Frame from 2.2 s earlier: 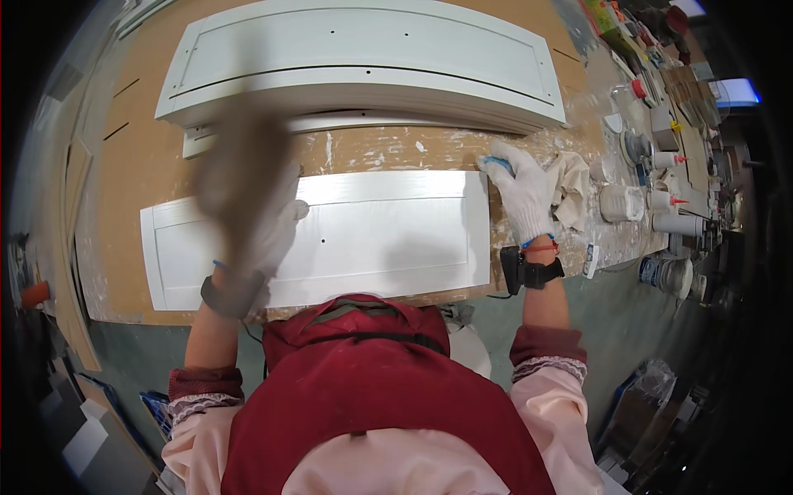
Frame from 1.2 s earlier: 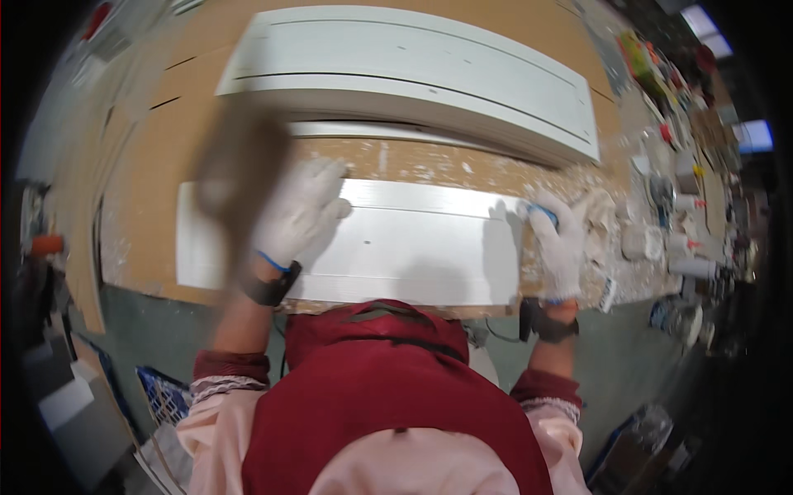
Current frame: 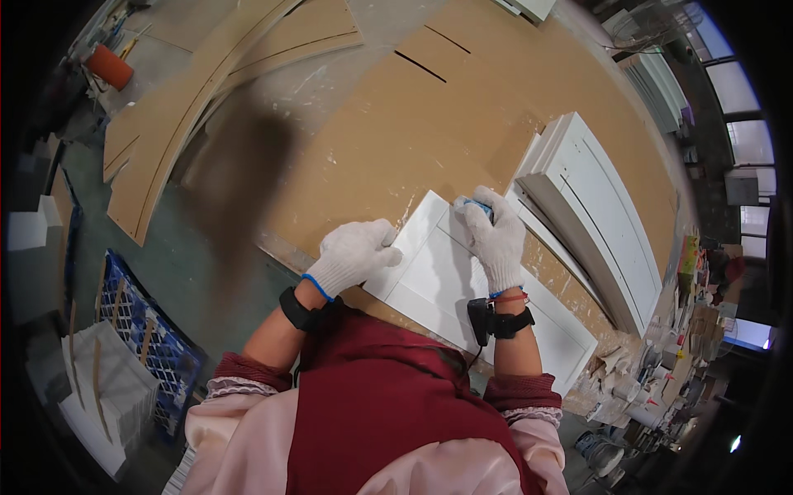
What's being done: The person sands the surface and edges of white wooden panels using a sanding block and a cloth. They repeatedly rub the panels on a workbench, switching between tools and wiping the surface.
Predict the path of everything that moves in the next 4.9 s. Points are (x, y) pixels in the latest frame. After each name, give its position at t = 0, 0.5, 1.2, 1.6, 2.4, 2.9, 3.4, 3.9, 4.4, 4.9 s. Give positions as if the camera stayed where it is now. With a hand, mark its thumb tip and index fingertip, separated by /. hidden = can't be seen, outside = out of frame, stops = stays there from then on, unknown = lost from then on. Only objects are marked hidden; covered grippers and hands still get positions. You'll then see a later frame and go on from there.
small blue glue bottle: (477, 208) (474, 209) (476, 216) (459, 239) (455, 237) (463, 258) (459, 236) (457, 227) (465, 213) (420, 289)
right hand: (472, 204)/(476, 202) (462, 204)/(471, 203) (463, 213)/(471, 210) (447, 235)/(461, 222) (446, 229)/(458, 218) (452, 258)/(462, 244) (448, 244)/(469, 216) (444, 235)/(466, 208) (452, 217)/(472, 197) (407, 298)/(421, 270)

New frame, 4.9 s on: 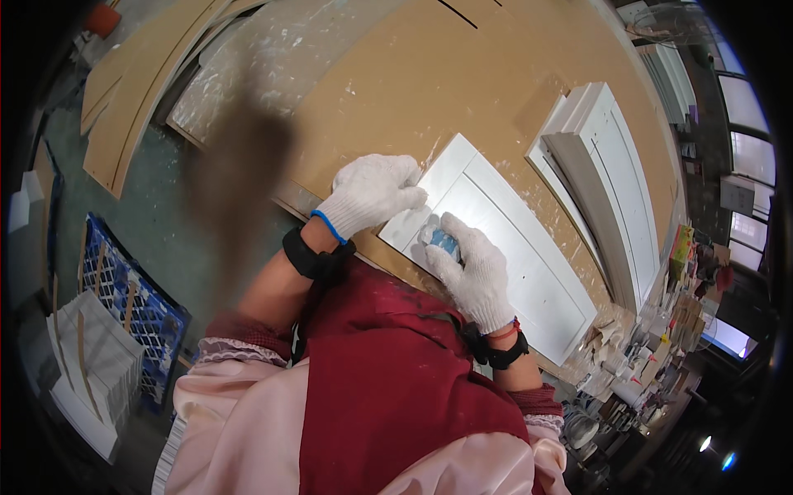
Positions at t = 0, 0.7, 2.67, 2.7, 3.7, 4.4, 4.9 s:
white wooden panel: (498, 250) (502, 253) (500, 253) (499, 253) (503, 251) (501, 259) (507, 274)
small blue glue bottle: (442, 241) (435, 240) (406, 249) (404, 248) (406, 262) (497, 320) (514, 329)
left hand: (420, 200)/(402, 188) (420, 197)/(410, 184) (416, 199)/(407, 188) (415, 198)/(407, 189) (418, 195)/(410, 188) (407, 207)/(400, 187) (421, 208)/(402, 141)
right hand: (429, 251)/(443, 220) (420, 249)/(438, 217) (398, 262)/(400, 228) (395, 261)/(398, 226) (401, 273)/(398, 238) (494, 326)/(503, 304) (514, 334)/(527, 312)

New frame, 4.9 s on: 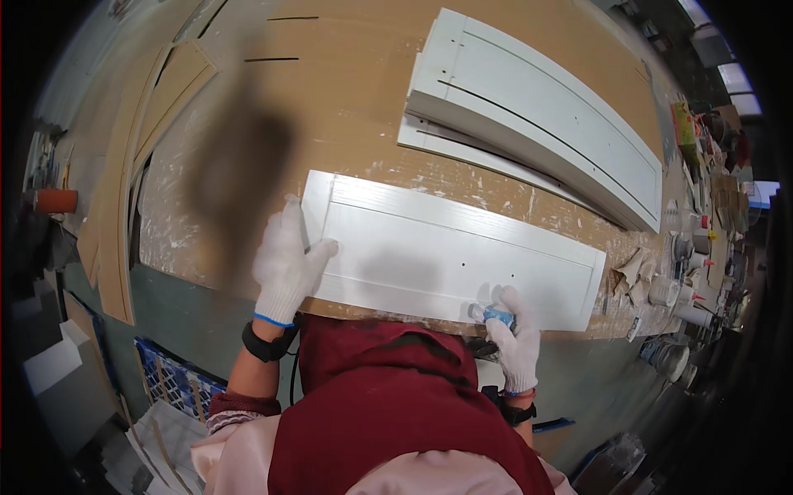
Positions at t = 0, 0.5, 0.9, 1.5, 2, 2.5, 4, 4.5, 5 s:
white wooden panel: (468, 261) (460, 268) (483, 267) (483, 267) (485, 262) (488, 273) (492, 278) (486, 276) (483, 272)
small blue glue bottle: (494, 317) (525, 334) (540, 316) (477, 273) (535, 260) (533, 257) (536, 260) (535, 258) (528, 255)
off-white cloth rag: (633, 276) (633, 276) (633, 276) (633, 276) (633, 266) (619, 275) (619, 262) (628, 260) (627, 267)
left hand: (328, 246)/(286, 198) (311, 231)/(272, 196) (441, 300)/(421, 268) (497, 286)/(487, 280) (539, 258)/(543, 244) (536, 253)/(548, 233) (537, 254)/(550, 234) (536, 250)/(546, 235) (529, 251)/(536, 237)
right hand: (494, 323)/(505, 292) (524, 341)/(531, 320) (533, 324)/(550, 301) (613, 274)/(632, 260) (622, 260)/(628, 244) (582, 279)/(581, 268) (580, 264)/(581, 247) (606, 243)/(602, 234) (593, 253)/(591, 245)

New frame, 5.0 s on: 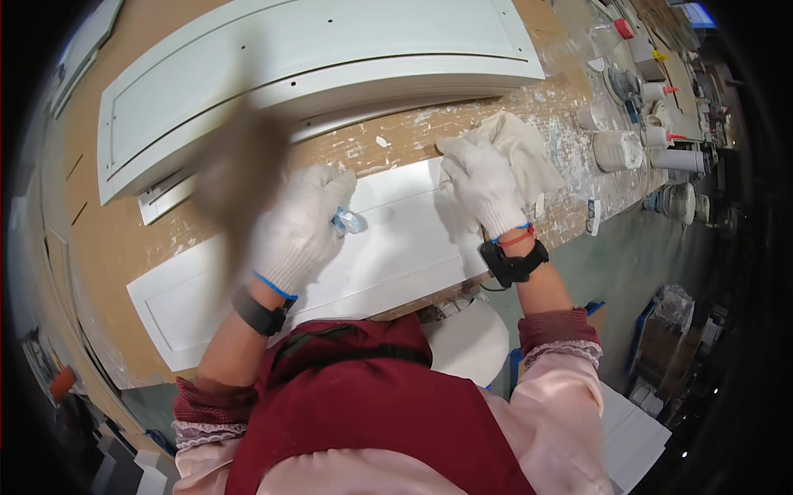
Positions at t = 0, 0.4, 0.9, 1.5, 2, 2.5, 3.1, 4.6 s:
white wooden panel: (320, 260) (315, 263) (306, 264) (306, 261) (304, 262) (302, 263) (296, 263) (306, 262)
small blue glue bottle: (346, 220) (344, 220) (349, 217) (347, 216) (348, 217) (348, 211) (338, 207) (347, 203)
off-white cloth rag: (517, 153) (501, 157) (489, 180) (508, 170) (471, 149) (483, 165) (492, 179) (526, 226)
left hand: (345, 214)/(344, 194) (342, 210)/(339, 195) (354, 211)/(348, 185) (353, 211)/(347, 189) (355, 216)/(350, 185) (358, 211)/(345, 189) (345, 214)/(346, 179) (362, 210)/(355, 175)
right hand: (448, 163)/(441, 153) (424, 173)/(414, 161) (479, 130)/(472, 114) (476, 205)/(488, 194) (423, 192)/(415, 178) (418, 179)/(414, 171) (436, 200)/(432, 195) (462, 230)/(455, 221)

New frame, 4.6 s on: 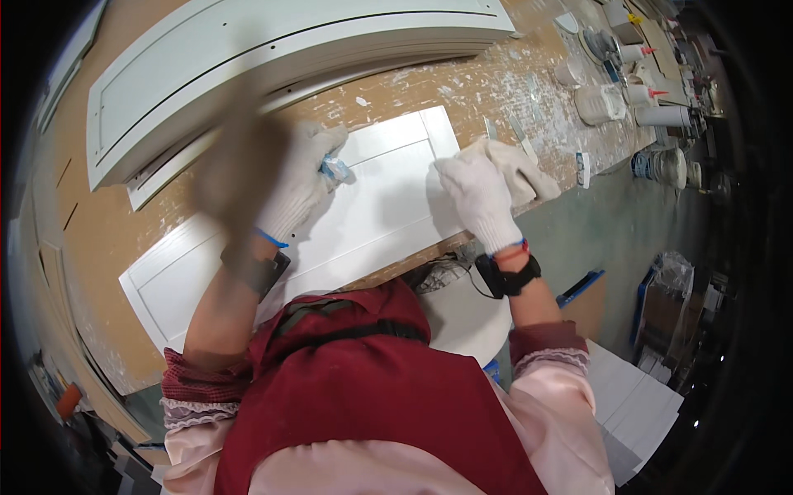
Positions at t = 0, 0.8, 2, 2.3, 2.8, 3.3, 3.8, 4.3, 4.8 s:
white wooden panel: (297, 233) (293, 236) (294, 236) (294, 235) (296, 233) (297, 231) (298, 228) (299, 230) (281, 235)
small blue glue bottle: (335, 170) (333, 166) (336, 169) (336, 170) (336, 174) (335, 174) (334, 173) (333, 174) (282, 176)
off-white cloth rag: (514, 172) (506, 178) (518, 175) (513, 139) (513, 133) (510, 131) (505, 122) (504, 121) (602, 166)
left hand: (350, 175)/(340, 142) (350, 174)/(339, 139) (352, 178)/(344, 142) (354, 175)/(342, 144) (353, 175)/(345, 146) (354, 177)/(345, 145) (347, 177)/(341, 141) (347, 180)/(343, 144) (295, 183)/(293, 139)
right hand: (452, 187)/(444, 178) (459, 228)/(455, 223) (455, 198)/(451, 186) (435, 134)/(430, 126) (435, 138)/(429, 131) (431, 143)/(426, 136) (422, 126)/(423, 119) (422, 117)/(418, 109) (655, 187)/(653, 163)

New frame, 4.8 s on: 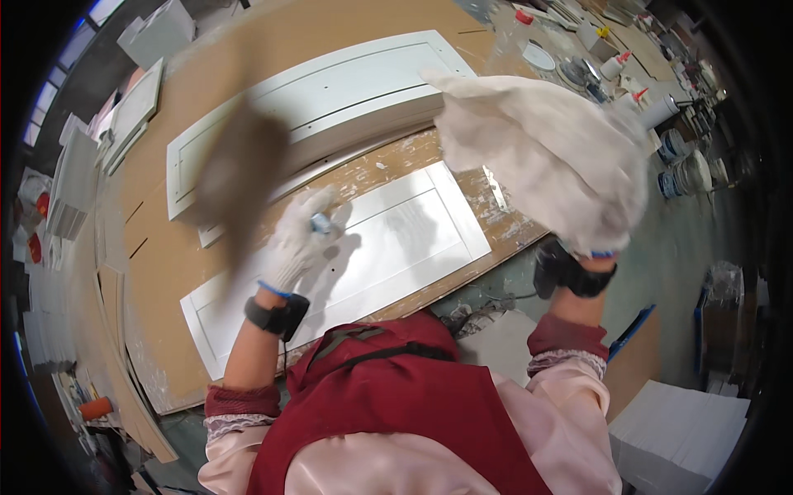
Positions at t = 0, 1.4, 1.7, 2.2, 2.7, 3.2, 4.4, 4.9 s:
small blue glue bottle: (322, 224) (368, 334) (374, 330) (377, 326) (377, 325) (371, 327) (381, 322) (378, 323)
off-white cloth rag: (539, 148) (462, 277) (436, 268) (464, 249) (465, 257) (437, 264) (446, 246) (524, 274)
left hand: (332, 229)/(329, 196) (368, 322)/(373, 297) (373, 317)/(385, 290) (373, 310)/(384, 287) stops
right hand: (589, 143)/(583, 127) (479, 279)/(482, 259) (440, 267)/(441, 257) (464, 243)/(465, 242) (459, 253)/(467, 247) (438, 259)/(441, 257) (455, 233)/(459, 232) (522, 258)/(522, 258)

